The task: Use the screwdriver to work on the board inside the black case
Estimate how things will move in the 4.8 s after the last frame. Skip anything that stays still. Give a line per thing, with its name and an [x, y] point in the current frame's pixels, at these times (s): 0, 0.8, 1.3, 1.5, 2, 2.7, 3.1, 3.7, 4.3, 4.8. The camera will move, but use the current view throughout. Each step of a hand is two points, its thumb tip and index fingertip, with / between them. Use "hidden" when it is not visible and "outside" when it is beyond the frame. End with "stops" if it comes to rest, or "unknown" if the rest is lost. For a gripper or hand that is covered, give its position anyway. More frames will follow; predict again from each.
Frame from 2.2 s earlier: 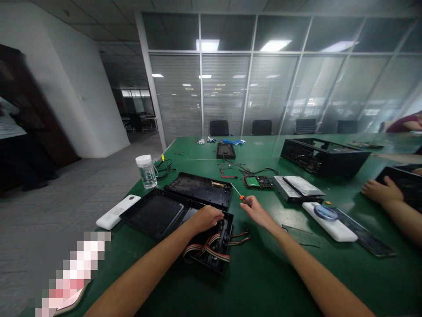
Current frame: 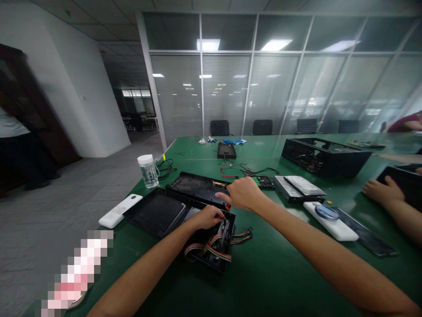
orange and black screwdriver: [228, 206] [230, 206] [258, 185] [261, 202] [236, 288] [237, 273] [240, 241] [242, 215] stops
black case with ribbon cables: [179, 225] [179, 225] [179, 225] [179, 225] [183, 228] [196, 222] [196, 188] stops
black cover panel with small gold board: [200, 188] [200, 188] [200, 188] [200, 188] [203, 190] [204, 181] [192, 221] [181, 229] stops
left hand: [222, 221]/[226, 222] [221, 222]/[225, 222] [218, 213]/[220, 214] [203, 213]/[204, 214] [202, 199]/[205, 196] [201, 195]/[201, 193] [185, 242]/[185, 244] [189, 245]/[192, 239] [209, 220]/[208, 222] [219, 219]/[218, 219]
right hand: [220, 195]/[233, 195] [227, 196]/[235, 196] [258, 197]/[256, 197] [249, 203]/[252, 207] [236, 289]/[228, 267] [238, 265]/[236, 261] [229, 215]/[219, 209] [245, 214]/[237, 209] stops

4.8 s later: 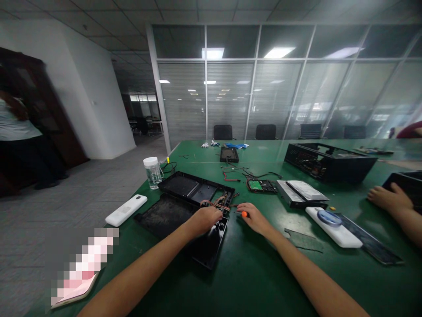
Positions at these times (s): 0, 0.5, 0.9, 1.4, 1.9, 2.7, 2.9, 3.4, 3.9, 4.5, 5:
orange and black screwdriver: [244, 214] [246, 212] [248, 210] [242, 202] [241, 211] [237, 217] [237, 216] [236, 217] [235, 218] [232, 216] [231, 214]
left hand: [220, 220]/[219, 220] [225, 227]/[222, 227] [222, 224]/[223, 227] [222, 227]/[221, 231] [219, 226]/[223, 225] stops
right hand: [243, 215]/[236, 213] [242, 212]/[238, 212] [243, 209]/[240, 211] [244, 211]/[245, 205] [254, 200]/[254, 207] [247, 206]/[247, 214] [246, 206]/[247, 214] [244, 207]/[247, 215] [242, 208]/[245, 216] [235, 207]/[239, 213] [233, 203]/[238, 210]

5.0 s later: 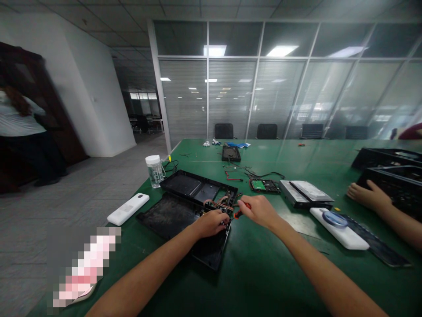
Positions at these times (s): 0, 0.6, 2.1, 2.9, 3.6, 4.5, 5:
orange and black screwdriver: [237, 215] [233, 211] hidden hidden [242, 214] [243, 213] [250, 204]
black case with ribbon cables: [199, 190] [199, 190] [200, 191] [194, 220] [185, 222] stops
black cover panel with small gold board: [185, 227] [185, 227] [204, 245] [204, 211] [204, 189] stops
left hand: [224, 228]/[228, 225] [224, 228]/[228, 224] [199, 206]/[203, 204] [195, 245]/[199, 246] [199, 215]/[204, 212] [200, 204]/[200, 206] [227, 214]/[227, 216]
right hand: [239, 203]/[244, 210] [231, 200]/[239, 202] [235, 298]/[241, 294] unknown

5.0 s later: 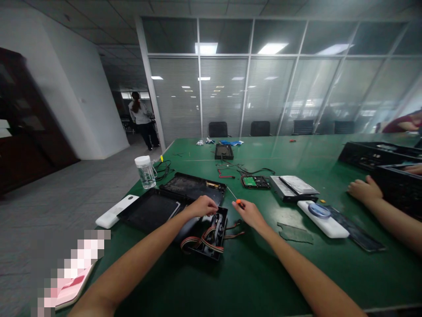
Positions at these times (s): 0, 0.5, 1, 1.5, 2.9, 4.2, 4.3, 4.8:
orange and black screwdriver: [238, 201] [240, 201] [239, 197] [236, 206] [231, 208] [221, 201] [223, 204] [255, 187]
left hand: [216, 211]/[217, 214] [219, 212]/[219, 215] [216, 214]/[217, 216] [214, 215]/[218, 215] [214, 216]/[218, 216] [214, 216]/[217, 216] [214, 215]/[217, 216] [206, 206]/[206, 207]
right hand: [233, 205]/[237, 211] [236, 203]/[240, 210] [241, 205]/[243, 202] [247, 194]/[246, 201] [240, 199]/[241, 205] [220, 192]/[228, 193] [227, 190]/[234, 197] [248, 195]/[249, 196]

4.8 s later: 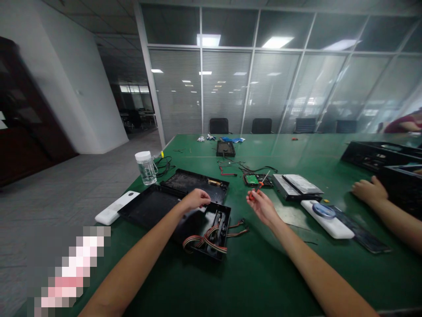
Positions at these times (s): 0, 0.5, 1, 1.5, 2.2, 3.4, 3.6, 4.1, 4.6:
orange and black screwdriver: [260, 186] [222, 288] [240, 300] [242, 247] [244, 203] [243, 191] [250, 208] [234, 208] [232, 210]
black case with ribbon cables: [175, 218] [176, 219] [195, 234] [192, 212] [188, 187] stops
black cover panel with small gold board: [196, 185] [197, 186] [196, 186] [186, 203] [175, 225] stops
left hand: [209, 204]/[209, 204] [193, 187]/[194, 183] [197, 199]/[199, 198] [187, 227]/[187, 229] [184, 253]/[192, 241] [217, 222]/[216, 224] [215, 223]/[218, 226] [214, 223]/[220, 212] [215, 222]/[222, 208]
right hand: [252, 194]/[254, 194] [225, 278]/[215, 259] [251, 297]/[238, 283] [222, 218]/[226, 213] [246, 202]/[240, 191] [247, 199]/[247, 194] [254, 190]/[253, 192] [245, 200]/[244, 199] [241, 202]/[241, 202]

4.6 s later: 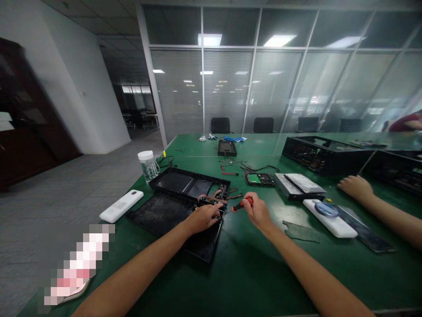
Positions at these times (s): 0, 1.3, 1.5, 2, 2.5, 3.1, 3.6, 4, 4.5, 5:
orange and black screwdriver: [234, 209] [225, 205] [230, 205] [256, 190] [221, 301] [225, 252] [240, 219] [248, 201] [239, 208] [247, 201]
black case with ribbon cables: [190, 186] [190, 186] [190, 186] [190, 186] [191, 185] [198, 187] [193, 222] [176, 220] stops
black cover panel with small gold board: [177, 221] [177, 221] [177, 221] [177, 221] [188, 233] [195, 221] [201, 185] [198, 186] stops
left hand: [217, 221]/[224, 206] [217, 221]/[223, 208] [217, 221]/[225, 208] [215, 229]/[224, 223] [193, 197]/[198, 194] [200, 204]/[202, 201] [187, 250]/[190, 252] [178, 248]/[181, 243] [193, 203]/[194, 206] [216, 209]/[219, 209]
right hand: [243, 200]/[243, 200] [222, 194]/[230, 198] [236, 193]/[240, 201] [247, 198]/[250, 198] [221, 293]/[219, 279] [230, 252]/[228, 245] [243, 206]/[240, 201] [244, 203]/[243, 207] [236, 210]/[236, 214] [241, 201]/[242, 210]

